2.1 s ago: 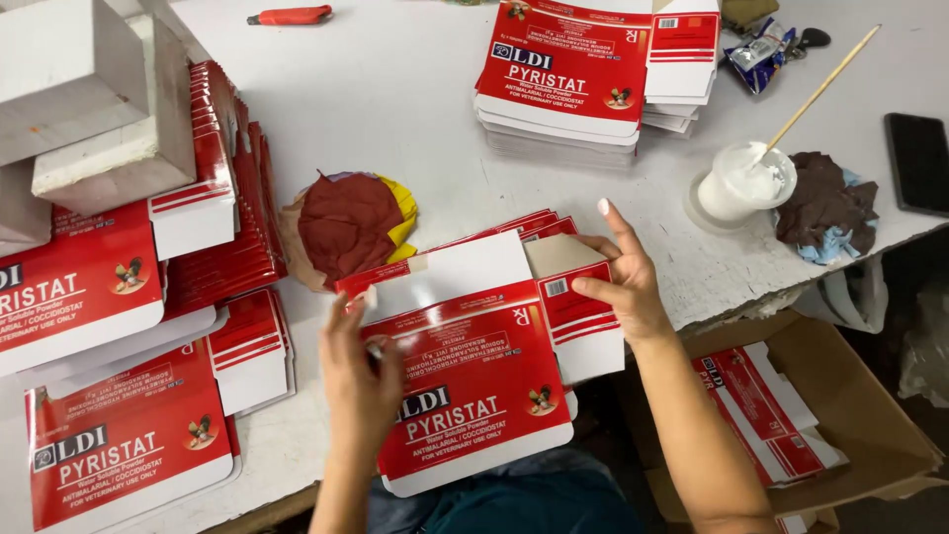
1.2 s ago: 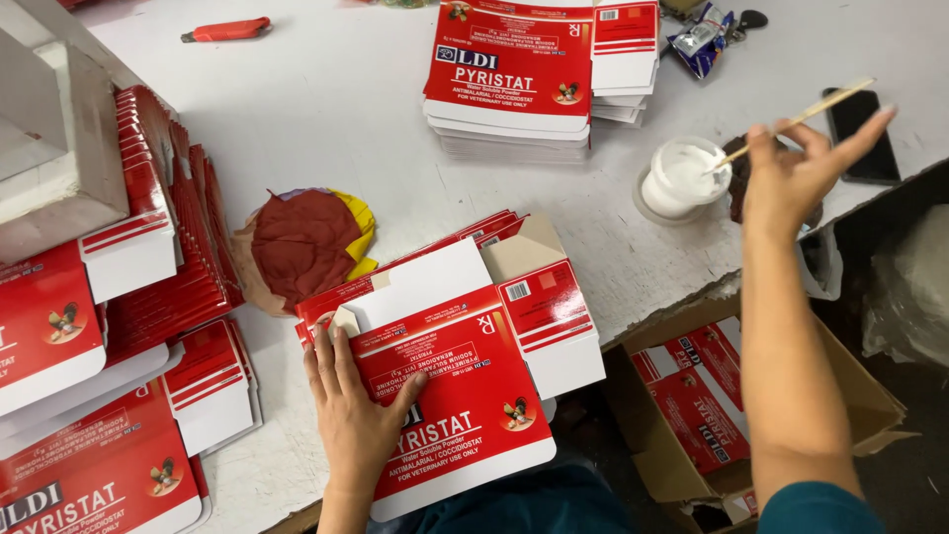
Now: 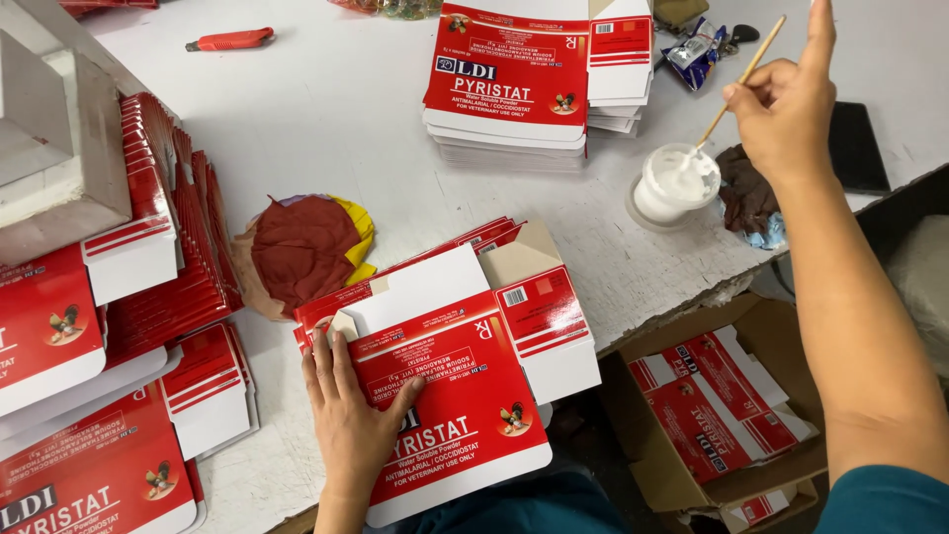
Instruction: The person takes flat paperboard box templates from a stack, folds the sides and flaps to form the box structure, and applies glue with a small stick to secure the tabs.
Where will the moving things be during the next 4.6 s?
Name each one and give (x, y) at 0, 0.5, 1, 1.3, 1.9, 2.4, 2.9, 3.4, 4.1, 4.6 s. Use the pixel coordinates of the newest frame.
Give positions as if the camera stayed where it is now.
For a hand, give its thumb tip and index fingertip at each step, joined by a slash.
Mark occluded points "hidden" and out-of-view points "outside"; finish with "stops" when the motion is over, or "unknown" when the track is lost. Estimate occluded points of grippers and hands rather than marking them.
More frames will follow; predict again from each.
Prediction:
wooden glue stick: (737, 88) (697, 99) stops
red Pyristat box template: (449, 386) (448, 386) (447, 382) (448, 388) (450, 377) (440, 386) (436, 387) (450, 401) (433, 395) (441, 403)
left hand: (421, 382)/(333, 334) (419, 382)/(330, 336) (419, 381)/(331, 334) (421, 385)/(333, 335) (424, 387)/(337, 338) (422, 383)/(334, 342) (419, 383)/(330, 359) (355, 366)/(349, 335) (426, 370)/(338, 328) (409, 372)/(317, 328)
right hand: (736, 90)/(822, 8) (718, 140)/(787, 87) (647, 217)/(670, 184) (665, 226)/(684, 185) (577, 270)/(557, 251) (443, 328)/(410, 306) (448, 331)/(417, 299) (544, 263)/(580, 181) (468, 297)/(446, 268) (573, 261)/(589, 206)

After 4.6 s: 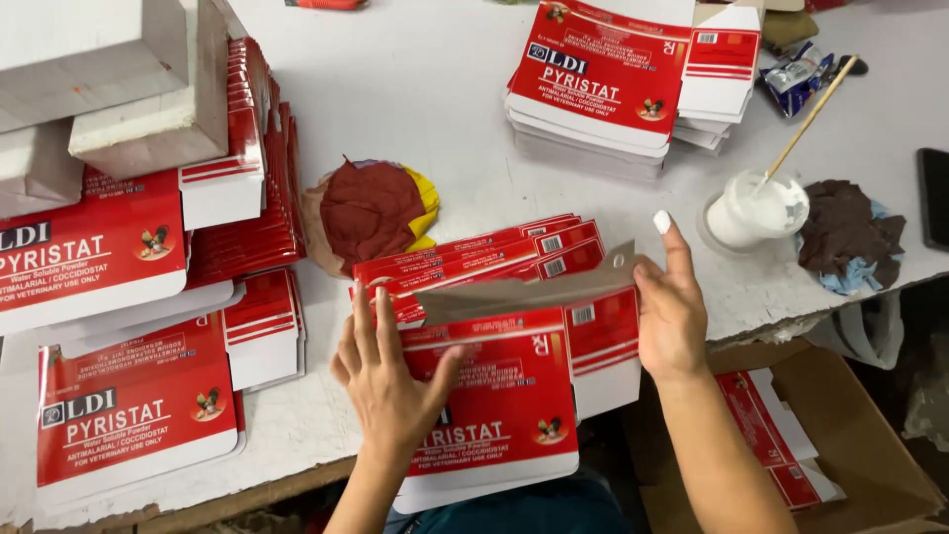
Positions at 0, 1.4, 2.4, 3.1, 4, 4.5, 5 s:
red Pyristat box template: (497, 383) (618, 50) (596, 50) stops
left hand: (462, 347)/(383, 289) (494, 359)/(497, 327) (340, 341)/(367, 336) (383, 341)/(377, 317) (463, 368)/(391, 312) (460, 365)/(384, 316) (379, 345)/(381, 301)
right hand: (643, 266)/(667, 214) (643, 105)/(625, 49) (620, 297)/(656, 192) (605, 310)/(627, 243) (573, 307)/(574, 247) (444, 332)/(429, 309) (599, 270)/(654, 193)

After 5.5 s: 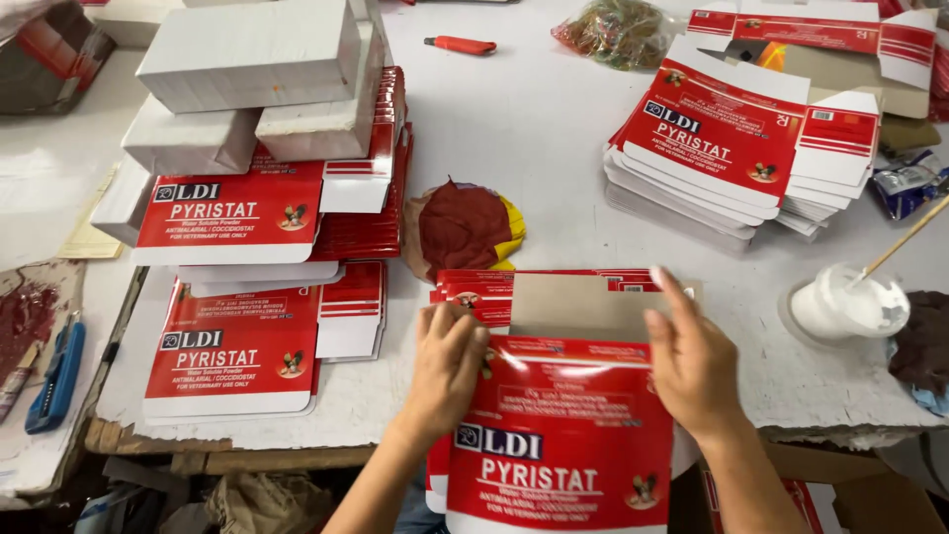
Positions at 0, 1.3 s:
left hand: (484, 329)/(484, 334) (533, 352)/(494, 305)
right hand: (650, 316)/(662, 271) (712, 337)/(725, 280)

